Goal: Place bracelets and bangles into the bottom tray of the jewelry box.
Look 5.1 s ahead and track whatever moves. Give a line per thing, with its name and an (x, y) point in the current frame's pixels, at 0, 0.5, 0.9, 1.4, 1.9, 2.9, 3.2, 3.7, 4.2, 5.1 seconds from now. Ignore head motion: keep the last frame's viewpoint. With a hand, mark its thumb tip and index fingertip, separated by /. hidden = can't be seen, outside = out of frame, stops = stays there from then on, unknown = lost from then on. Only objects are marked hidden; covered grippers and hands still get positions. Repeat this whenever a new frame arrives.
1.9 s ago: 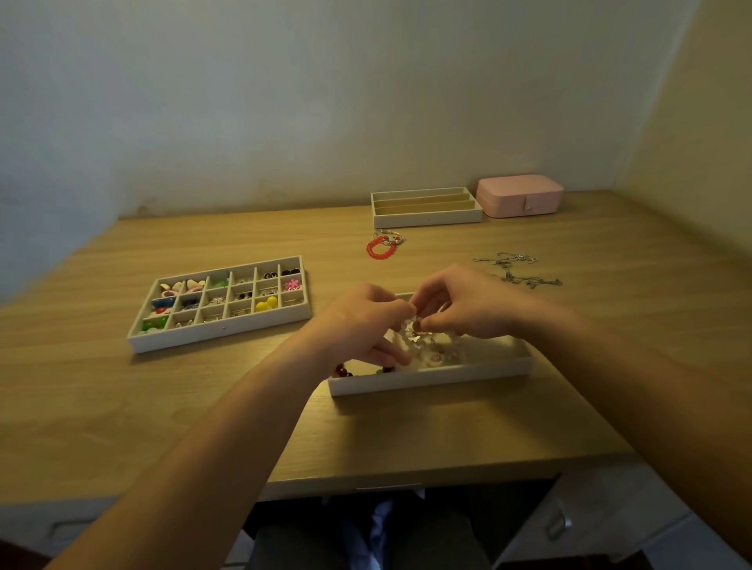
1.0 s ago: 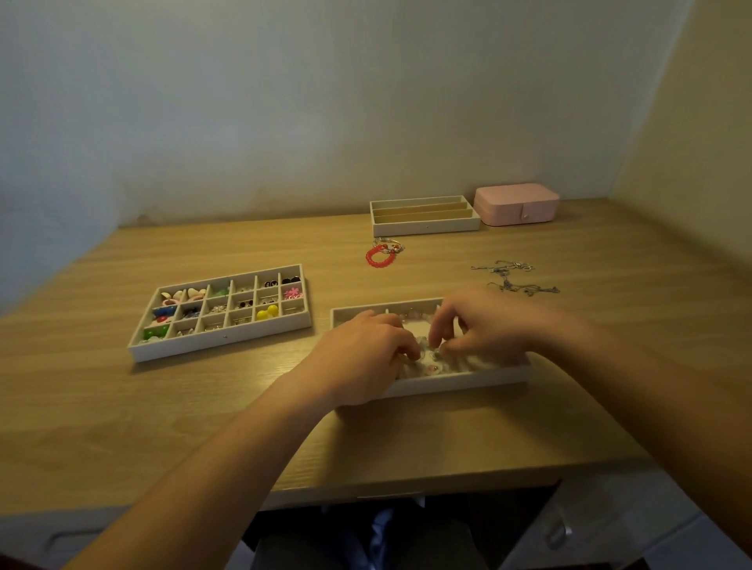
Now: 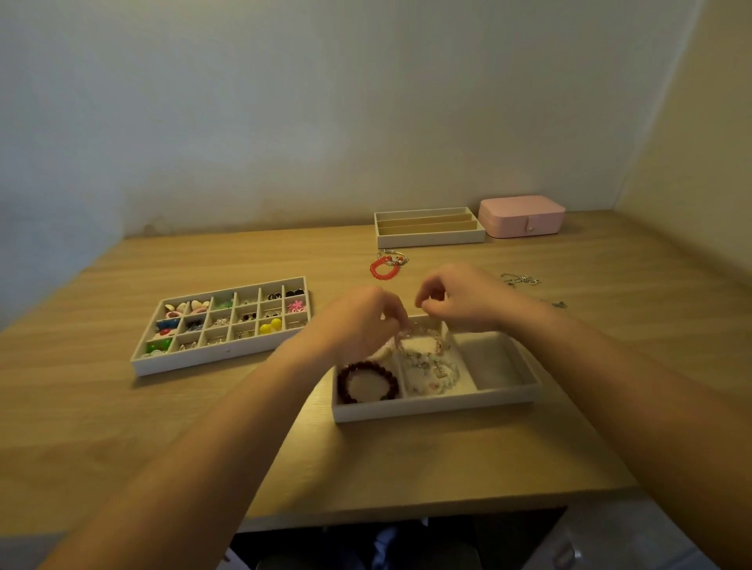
red bead bracelet: (384, 268) (392, 268) (400, 264) (409, 251) (424, 264) (476, 311) (483, 317) (482, 330) (480, 336) (477, 340)
left hand: (397, 316)/(409, 322) (390, 274)/(387, 264) (394, 252)/(398, 251) (405, 226)/(411, 227) (421, 245)/(424, 249) (450, 313)/(464, 312) (457, 323)/(463, 314) (462, 333)/(467, 321) (467, 330)/(480, 319) (451, 333)/(472, 340)
right hand: (419, 302)/(411, 306) (443, 264)/(420, 256) (430, 264)/(415, 247) (417, 249)/(410, 253) (446, 244)/(429, 273) (488, 293)/(478, 291) (494, 310)/(484, 308) (487, 319)/(484, 318) (481, 320)/(480, 319) (487, 330)/(485, 341)

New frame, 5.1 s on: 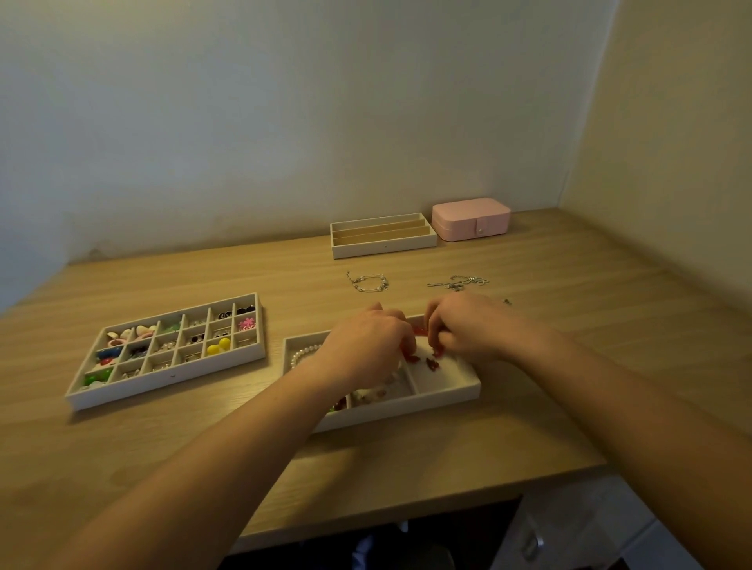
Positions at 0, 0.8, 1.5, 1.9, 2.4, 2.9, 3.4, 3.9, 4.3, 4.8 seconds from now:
red bead bracelet: (423, 346) (395, 349) stops
silver charm bracelet: (369, 282) (369, 282) (369, 282) (369, 282) (377, 282) (376, 270) (382, 286) (388, 320) (396, 346) (401, 366)
left hand: (397, 340)/(419, 345) (367, 339)/(383, 342) (365, 337)/(387, 342) (359, 283)/(367, 277) (373, 282)/(373, 279) (376, 251)/(380, 253) (371, 260)/(377, 262) (380, 317)/(377, 305) (378, 345)/(378, 319) (394, 356)/(395, 346)
right hand: (432, 334)/(430, 346) (409, 326)/(408, 311) (403, 325)/(397, 341) (404, 277)/(387, 281) (401, 265)/(386, 264) (393, 275)/(380, 274) (398, 280)/(385, 314) (397, 316)/(394, 309) (407, 328)/(407, 322) (399, 353)/(399, 355)

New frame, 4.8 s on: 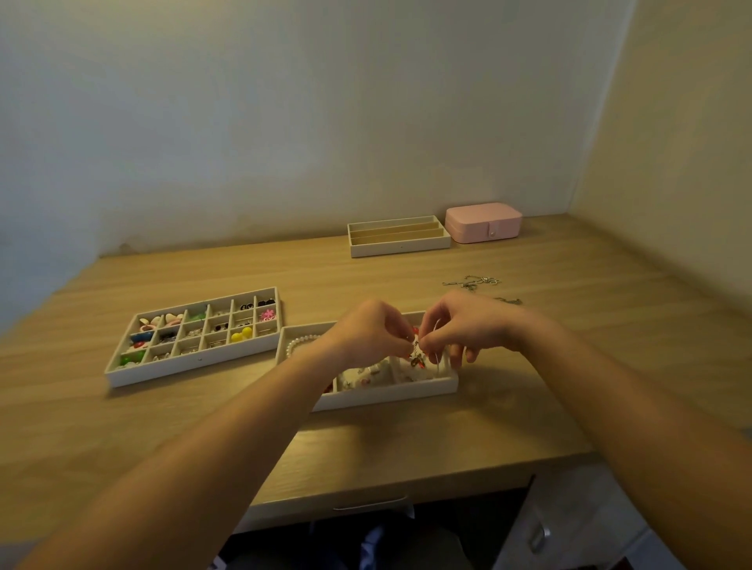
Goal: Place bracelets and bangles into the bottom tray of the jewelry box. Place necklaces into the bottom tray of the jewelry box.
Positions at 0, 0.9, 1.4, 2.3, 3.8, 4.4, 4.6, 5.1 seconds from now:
grid tray of earrings: (197, 334) (197, 334) (197, 334) (197, 334) (197, 334) (202, 330) (197, 318) (304, 296)
left hand: (415, 346)/(415, 337) (412, 359)/(413, 342) (413, 351)/(416, 346) (410, 356)/(412, 358) (293, 333)/(291, 332) (142, 337)/(118, 345) (140, 325)/(127, 336) (219, 296)/(221, 294)
right hand: (419, 343)/(419, 345) (427, 353)/(425, 353) (427, 348)/(423, 345) (424, 354)/(417, 354) (399, 316)/(400, 317) (259, 314)/(268, 314) (248, 302)/(264, 282) (372, 275)/(373, 290)

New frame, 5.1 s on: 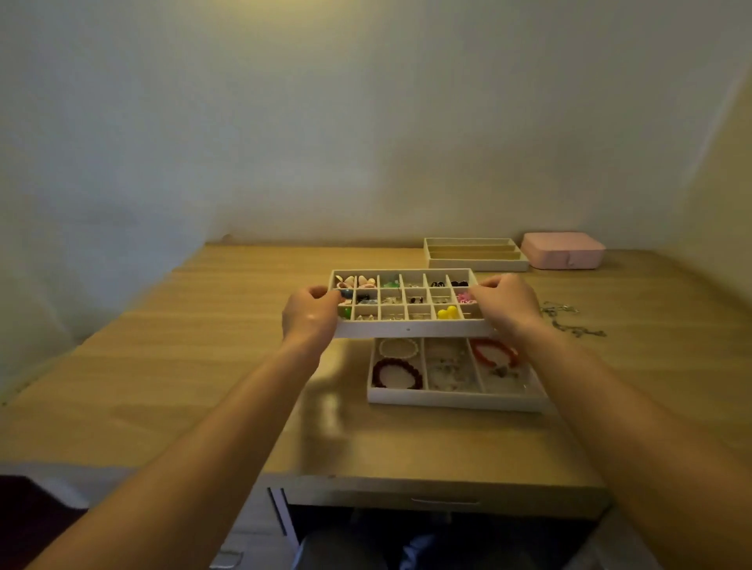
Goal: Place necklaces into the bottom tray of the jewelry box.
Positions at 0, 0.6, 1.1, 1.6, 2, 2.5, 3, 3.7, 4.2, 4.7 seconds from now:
grid tray of earrings: (405, 301) (450, 346) (452, 348) (454, 349) (437, 343) (383, 301) (366, 259) (365, 250) stops
three-compartment bracelet tray: (454, 371) (454, 371) (454, 371) (454, 371) (440, 389) (384, 339) (367, 288) (365, 277) stops
left hand: (332, 291)/(329, 289) (373, 334)/(366, 325) (372, 337)/(368, 327) (374, 338)/(369, 328) (371, 336)/(366, 335) (351, 340)/(317, 291) (343, 288)/(323, 271) (397, 261)/(388, 235) (465, 272)/(444, 249) (459, 261)/(449, 251)
right hand: (468, 289)/(466, 304) (520, 338)/(516, 343) (521, 338)/(519, 353) (523, 338)/(520, 346) (506, 328)/(508, 353) (417, 343)/(444, 277) (393, 289)/(413, 274) (448, 274)/(463, 250) (513, 272)/(521, 253) (525, 254)/(534, 249)

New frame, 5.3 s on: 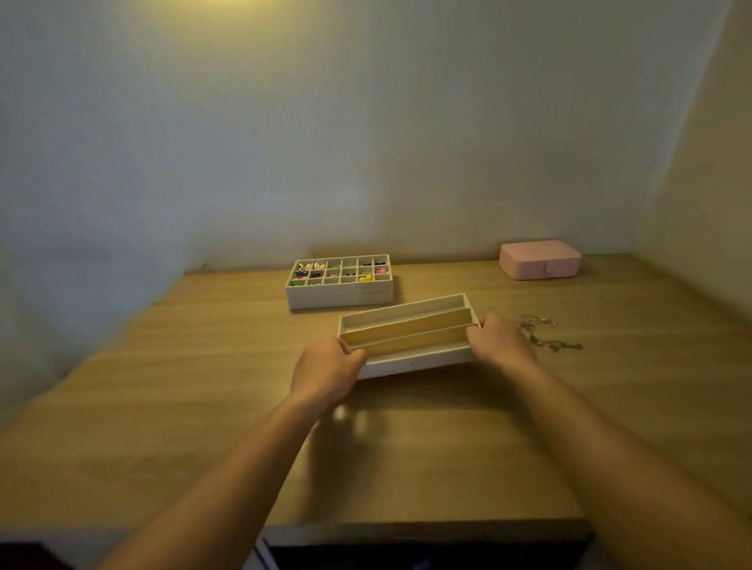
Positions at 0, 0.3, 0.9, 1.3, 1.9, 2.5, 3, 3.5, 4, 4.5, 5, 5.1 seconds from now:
tray with long yellow dividers: (410, 336) (395, 366) (402, 368) stops
thin chain pendant necklace: (521, 350) (521, 350) (521, 350) (515, 354) (454, 316) (426, 315) (431, 314) (415, 319) (412, 328) (410, 328) (420, 325) (421, 319)
left hand: (360, 352)/(355, 370) (346, 381)/(330, 394) (460, 343)/(448, 336) (474, 334)/(470, 331) (446, 297)/(451, 295) (420, 296)/(427, 302) (427, 294)/(433, 302) (418, 289)/(431, 300) (416, 298)/(427, 307) (413, 304)/(421, 306) (416, 310)/(420, 319) (415, 300)/(414, 318)
right hand: (474, 324)/(477, 330) (464, 368)/(464, 364) (511, 352)/(526, 363) (513, 355)/(516, 357) (448, 288)/(446, 278) (428, 289)/(427, 278) (438, 297)/(430, 288) (422, 295)/(420, 291) (414, 308)/(411, 293) (418, 302)/(411, 291) (419, 314)/(413, 311) (420, 310)/(418, 314)

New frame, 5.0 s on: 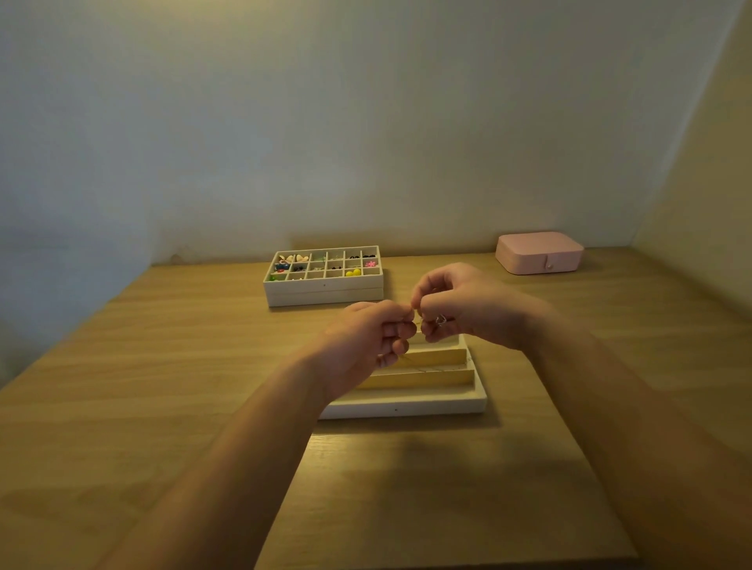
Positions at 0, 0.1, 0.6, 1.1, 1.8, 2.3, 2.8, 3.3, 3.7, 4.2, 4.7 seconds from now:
thin chain pendant necklace: (417, 329) (418, 322) (412, 306) (413, 300) (402, 277) (400, 288) (384, 307) (374, 334) (379, 345) (386, 348) (390, 349)
left hand: (412, 311)/(418, 322) (412, 300)/(411, 321) (358, 292)/(360, 306) (338, 224)/(351, 237) (410, 154)/(432, 169) (321, 208)/(329, 228) (301, 283)/(304, 288) (314, 297)/(310, 296) (334, 296)/(329, 294) (337, 320)/(338, 314) (331, 335)/(341, 331)
right hand: (416, 315)/(409, 312) (417, 310)/(415, 315) (485, 308)/(488, 301) (458, 331)/(458, 329) (412, 334)/(395, 349) (441, 321)/(430, 332) (450, 321)/(448, 320) (444, 339)/(447, 339) (445, 343)/(450, 344) (446, 330)/(449, 339) (444, 329)/(446, 337)

